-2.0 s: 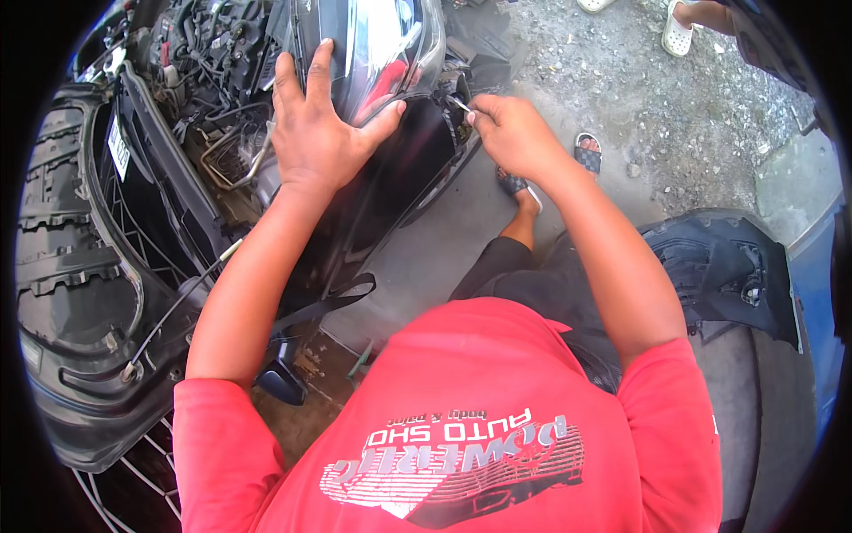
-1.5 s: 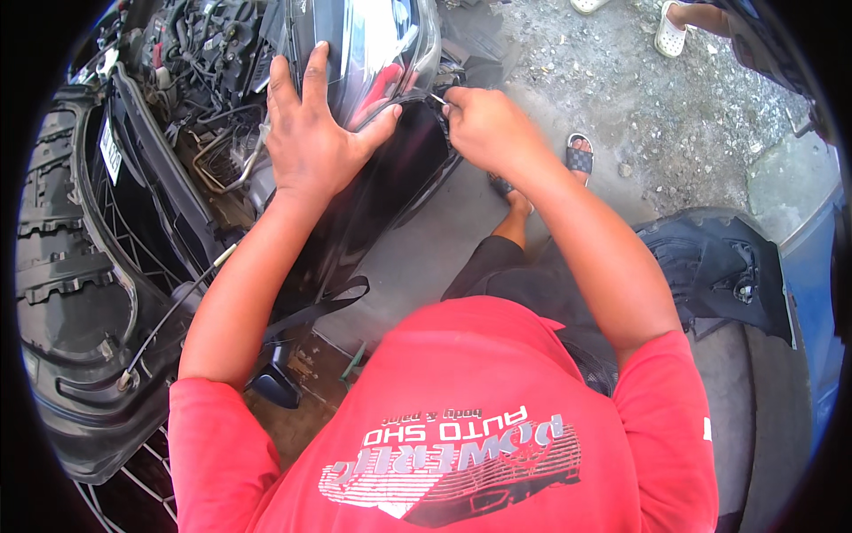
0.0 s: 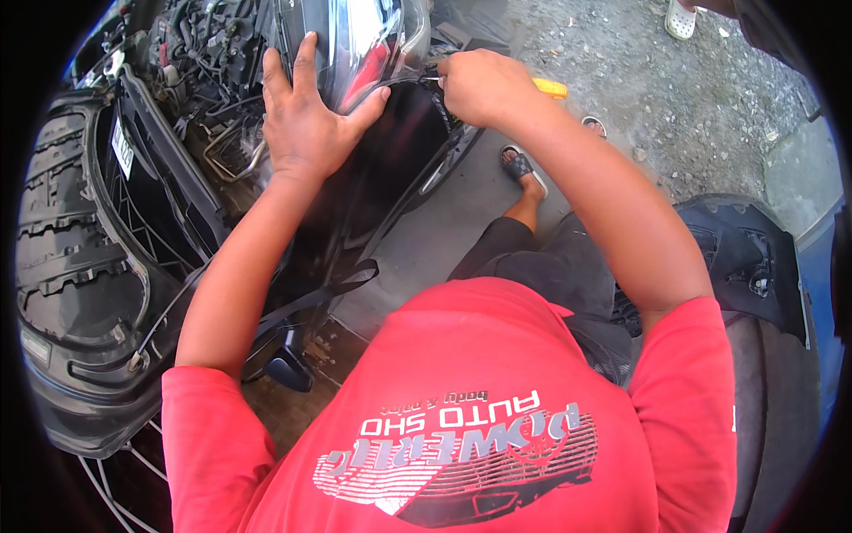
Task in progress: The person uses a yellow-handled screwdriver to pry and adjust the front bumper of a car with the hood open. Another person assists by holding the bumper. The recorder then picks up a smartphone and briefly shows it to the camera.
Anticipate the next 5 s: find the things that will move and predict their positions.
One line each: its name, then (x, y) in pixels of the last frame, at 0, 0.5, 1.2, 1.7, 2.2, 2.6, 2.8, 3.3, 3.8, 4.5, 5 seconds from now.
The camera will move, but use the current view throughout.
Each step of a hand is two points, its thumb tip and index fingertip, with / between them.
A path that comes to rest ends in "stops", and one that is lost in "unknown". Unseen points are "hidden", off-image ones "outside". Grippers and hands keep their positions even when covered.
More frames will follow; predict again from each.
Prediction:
yellow-handled screwdriver: (535, 87) (533, 95) (473, 60) (450, 93) (447, 93) (451, 92) (448, 88) (504, 95) (499, 88) (529, 58) (518, 38)
right hand: (442, 81)/(454, 81) (427, 81)/(451, 86) (472, 66)/(480, 79) (463, 105)/(460, 104) (449, 97)/(452, 98) (454, 94)/(455, 91) (456, 91)/(457, 88) (455, 89)/(456, 86) (459, 88)/(465, 84) (447, 89)/(466, 83) (447, 86)/(463, 75)

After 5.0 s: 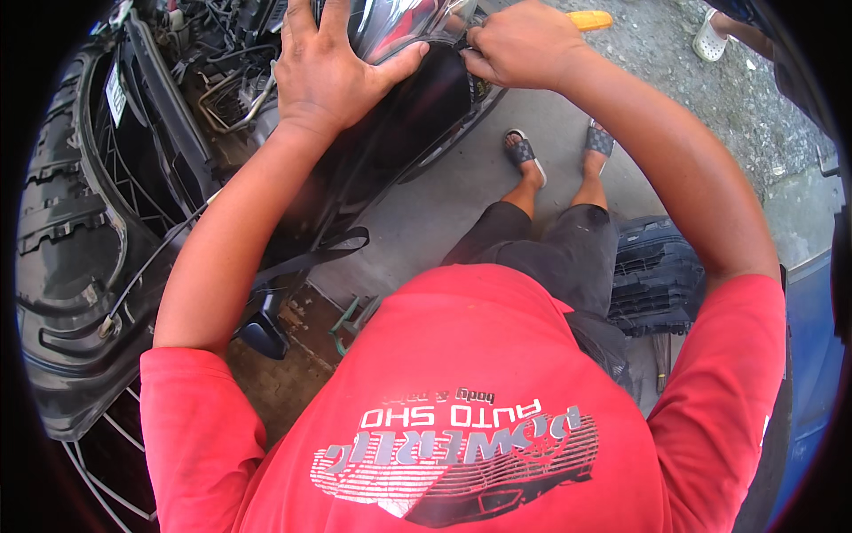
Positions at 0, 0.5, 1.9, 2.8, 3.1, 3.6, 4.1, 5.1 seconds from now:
yellow-handled screwdriver: (566, 24) (488, 69) (503, 155) (548, 87) (549, 142) (527, 244) (530, 132) (547, 71)
right hand: (483, 56)/(499, 49) (493, 71)/(502, 79) (473, 70)/(472, 87) outside/(500, 20) (523, 70)/(513, 71) (510, 220)/(509, 187) (508, 100)/(491, 72) (504, 51)/(499, 64)

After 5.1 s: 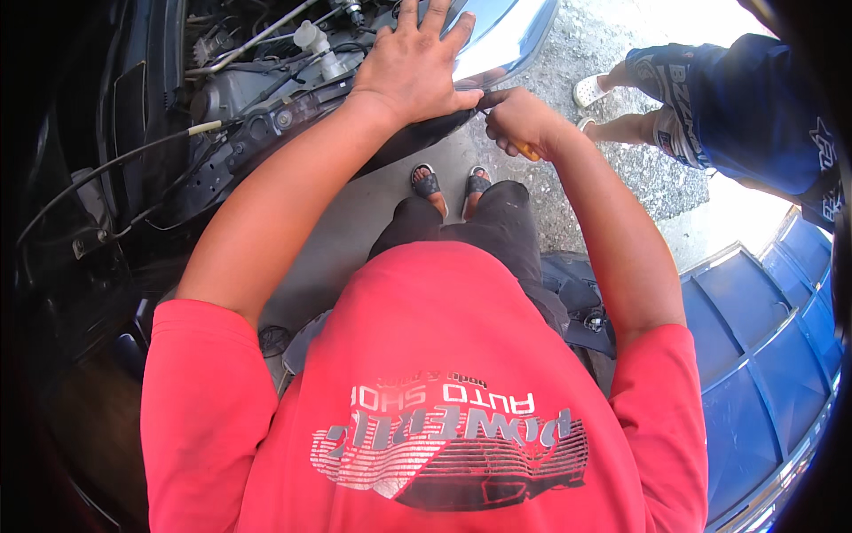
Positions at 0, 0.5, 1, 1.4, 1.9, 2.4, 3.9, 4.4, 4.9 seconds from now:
yellow-handled screwdriver: (516, 143) (497, 117) (496, 110) (515, 116) hidden hidden hidden hidden hidden
left hand: (472, 90)/(459, 19) (453, 86)/(454, 26) (477, 118)/(493, 114) (465, 103)/(483, 88) (476, 119)/(493, 105) (474, 100)/(488, 91) (482, 98)/(503, 86) (473, 97)/(491, 83) (471, 99)/(486, 84)
right hand: (496, 120)/(481, 125) (508, 115)/(470, 111) (504, 113)/(481, 110) (502, 117)/(490, 112) (530, 129)/(492, 122) (539, 110)/(487, 96) (537, 108)/(501, 113) (522, 101)/(491, 107) (506, 110)/(478, 121)

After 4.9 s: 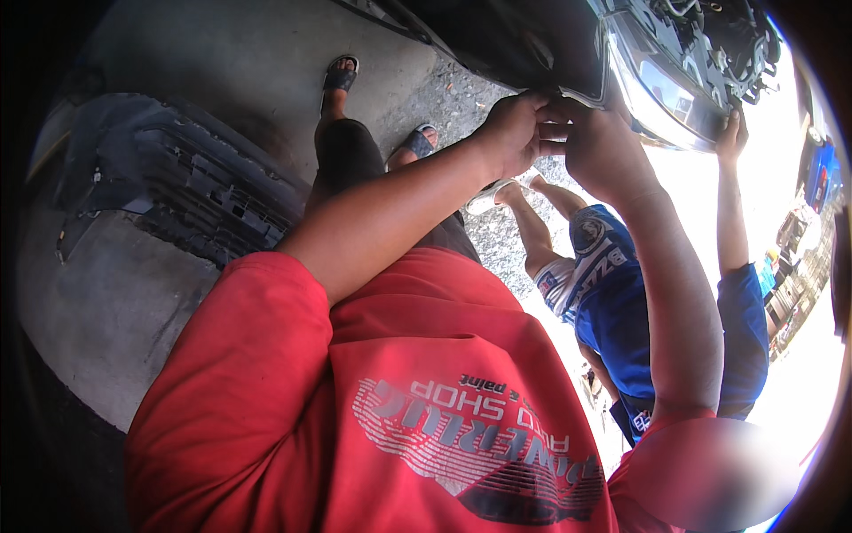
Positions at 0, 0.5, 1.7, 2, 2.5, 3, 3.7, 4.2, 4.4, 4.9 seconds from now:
yellow-handled screwdriver: hidden hidden (560, 128) (570, 122) (572, 116) (545, 164) (538, 134) (536, 136) (537, 136) (557, 172)
left hand: (547, 90)/(571, 102) (535, 108)/(558, 119) (525, 117)/(531, 81) (533, 115)/(532, 87) (537, 115)/(536, 80) (529, 117)/(527, 84) (519, 115)/(536, 74) (523, 117)/(544, 81) (524, 118)/(546, 82) (527, 130)/(546, 80)
right hand: (573, 136)/(541, 107) (567, 147)/(540, 123) (562, 143)/(556, 105) (575, 134)/(560, 96) (586, 113)/(556, 80) (540, 149)/(531, 116) (535, 137)/(546, 103) (532, 142)/(538, 114) (537, 137)/(548, 106) (557, 147)/(547, 113)

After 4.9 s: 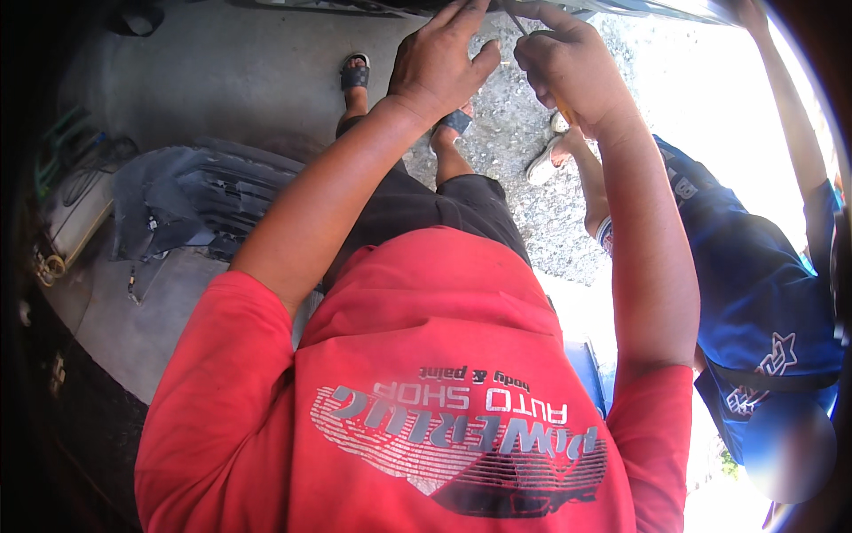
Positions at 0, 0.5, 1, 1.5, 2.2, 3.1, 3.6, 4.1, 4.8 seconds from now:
yellow-handled screwdriver: (549, 83) (560, 63) (560, 60) (510, 58) (450, 45) (423, 41) (445, 51) (485, 80) (470, 2)
left hand: (491, 47)/outside (488, 50)/outside (479, 48)/outside (469, 32)/outside (433, 39)/(473, 4) (407, 48)/outside (425, 61)/(465, 0) (462, 33)/outside unknown
right hand: (530, 51)/(508, 21) (542, 43)/(509, 12) (541, 40)/(507, 10) (492, 17)/(470, 8) (445, 46)/(458, 22) (429, 26)/(442, 13) (456, 30)/(463, 14) (487, 36)/(480, 6) (450, 30)/(463, 7)

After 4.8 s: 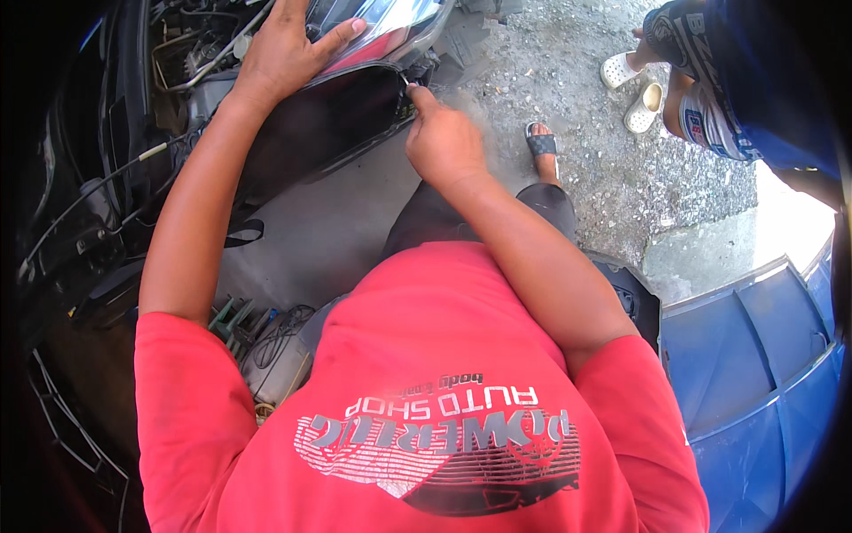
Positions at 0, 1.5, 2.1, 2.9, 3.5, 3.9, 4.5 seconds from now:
yellow-handled screwdriver: (410, 88) (418, 124) (424, 104) (406, 95) (408, 104) (405, 100) (405, 97)
right hand: (420, 115)/(413, 93) (426, 88)/(435, 56) (430, 112)/(419, 83) (410, 98)/(402, 72) stops

